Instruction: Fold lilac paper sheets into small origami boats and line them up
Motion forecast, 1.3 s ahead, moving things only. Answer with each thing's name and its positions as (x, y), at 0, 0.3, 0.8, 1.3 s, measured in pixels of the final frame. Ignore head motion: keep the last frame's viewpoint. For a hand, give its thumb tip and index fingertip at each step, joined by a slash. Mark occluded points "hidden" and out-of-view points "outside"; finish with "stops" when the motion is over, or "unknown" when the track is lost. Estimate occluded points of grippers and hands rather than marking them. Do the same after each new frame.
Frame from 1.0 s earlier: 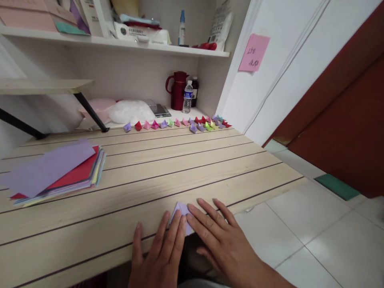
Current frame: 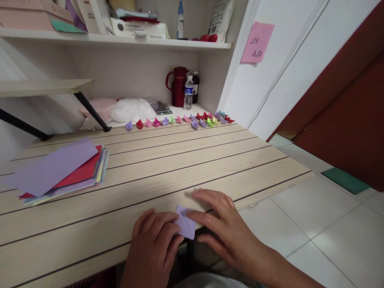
left hand: (176, 232)/(182, 233) (178, 236)/(182, 227) (177, 236)/(182, 227) (175, 220)/(179, 223)
right hand: (201, 234)/(188, 219) (195, 229)/(188, 221) (191, 223)/(189, 221) (190, 218)/(188, 219)

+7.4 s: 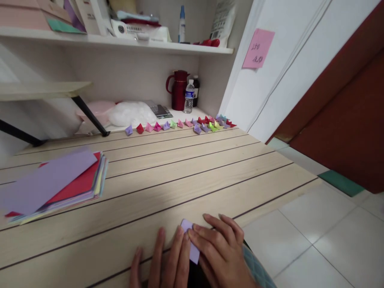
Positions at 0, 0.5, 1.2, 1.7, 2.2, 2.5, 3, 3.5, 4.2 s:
small folded lilac origami paper: (191, 242) (226, 229) (196, 229) (200, 234) (202, 244) (200, 236) (197, 232) (197, 233) (193, 238)
right hand: (201, 246)/(188, 235) (221, 242)/(222, 247) (254, 251)/(240, 228) (214, 241)/(203, 233) (219, 248)/(204, 234) (216, 246)/(207, 242) (210, 231)/(209, 236) (205, 227)/(209, 233) (208, 228)/(194, 225)

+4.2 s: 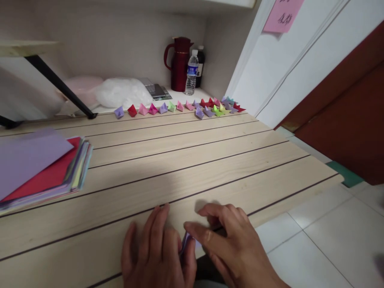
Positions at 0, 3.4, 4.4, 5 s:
small folded lilac origami paper: (188, 242) (211, 180) (175, 132) (170, 136)
left hand: (187, 240)/(179, 244) (141, 196)/(133, 176) (173, 136)/(172, 137) (167, 133)/(166, 145)
right hand: (206, 232)/(190, 227) (215, 192)/(220, 194) (176, 131)/(180, 139) (181, 124)/(177, 126)

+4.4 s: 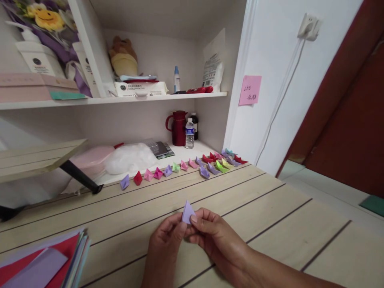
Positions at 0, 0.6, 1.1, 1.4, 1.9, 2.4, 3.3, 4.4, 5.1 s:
small folded lilac origami paper: (188, 214) (184, 223) (189, 229) (192, 228) (196, 231) (196, 220) (188, 232) (185, 227) (182, 225)
left hand: (187, 221)/(185, 216) (181, 221)/(180, 235) (185, 225)/(184, 243) (186, 226)/(186, 243) (191, 226)/(189, 238) (188, 226)/(180, 212) (188, 241)/(188, 224) (181, 222)/(180, 220) (181, 223)/(171, 214)
right hand: (191, 219)/(195, 224) (196, 215)/(190, 209) (194, 232)/(183, 222) (191, 226)/(183, 228) (194, 230)/(195, 227) (199, 221)/(204, 223) (194, 237)/(182, 233) (191, 238)/(180, 217) (191, 218)/(190, 231)

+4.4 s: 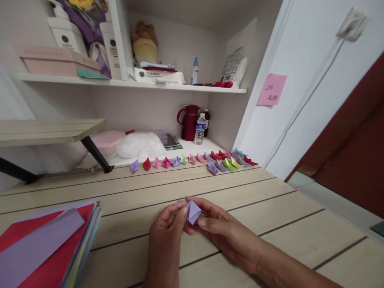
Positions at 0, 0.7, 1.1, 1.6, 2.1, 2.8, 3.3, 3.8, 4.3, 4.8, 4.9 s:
small folded lilac origami paper: (193, 212) (190, 210) (198, 207) (185, 214) (188, 216) (185, 217) (192, 222) (188, 218) (185, 215) (199, 203) (202, 211)
left hand: (189, 207)/(187, 205) (189, 208)/(178, 199) (191, 209)/(181, 198) (183, 206)/(184, 210) (185, 207)/(183, 212) (185, 209)/(185, 214) (191, 210)/(192, 219) (185, 207)/(185, 212) (181, 205)/(182, 211) (167, 194)/(173, 188) (178, 200)/(176, 187)
right hand: (200, 221)/(189, 202) (201, 204)/(197, 216) (195, 215)/(199, 220) (190, 234)/(193, 217) (186, 228)/(194, 230) (187, 229)/(190, 221) (193, 214)/(200, 225) (189, 228)/(196, 233) (186, 221)/(187, 226) (203, 208)/(204, 219) (209, 212)/(206, 224)

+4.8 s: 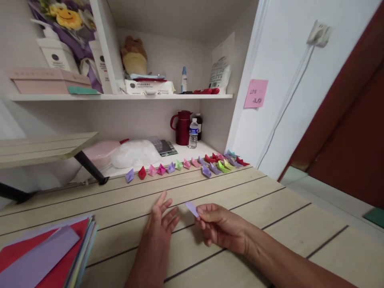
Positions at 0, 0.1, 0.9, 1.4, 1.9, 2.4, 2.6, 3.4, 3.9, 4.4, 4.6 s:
small folded lilac origami paper: (192, 209) (195, 217) (187, 216) (189, 220) (191, 208) (193, 205) (192, 207) (184, 214) (189, 216) (192, 219) (192, 225)
left hand: (161, 203)/(168, 195) (171, 207)/(170, 195) (184, 218)/(183, 216) (187, 220)/(186, 220) (170, 212)/(175, 213) (185, 216)/(190, 215) (187, 216)/(191, 218) (183, 215)/(180, 237) (188, 217)/(189, 225) (188, 219)/(185, 237) (189, 221)/(183, 241)
right hand: (196, 214)/(198, 225) (200, 218)/(200, 229) (191, 215)/(192, 213) (187, 216)/(196, 224) (193, 208)/(197, 215) (196, 204)/(198, 212) (195, 207)/(196, 215) (193, 210)/(189, 199) (196, 212)/(192, 202) (195, 219)/(191, 204) (196, 226)/(189, 208)

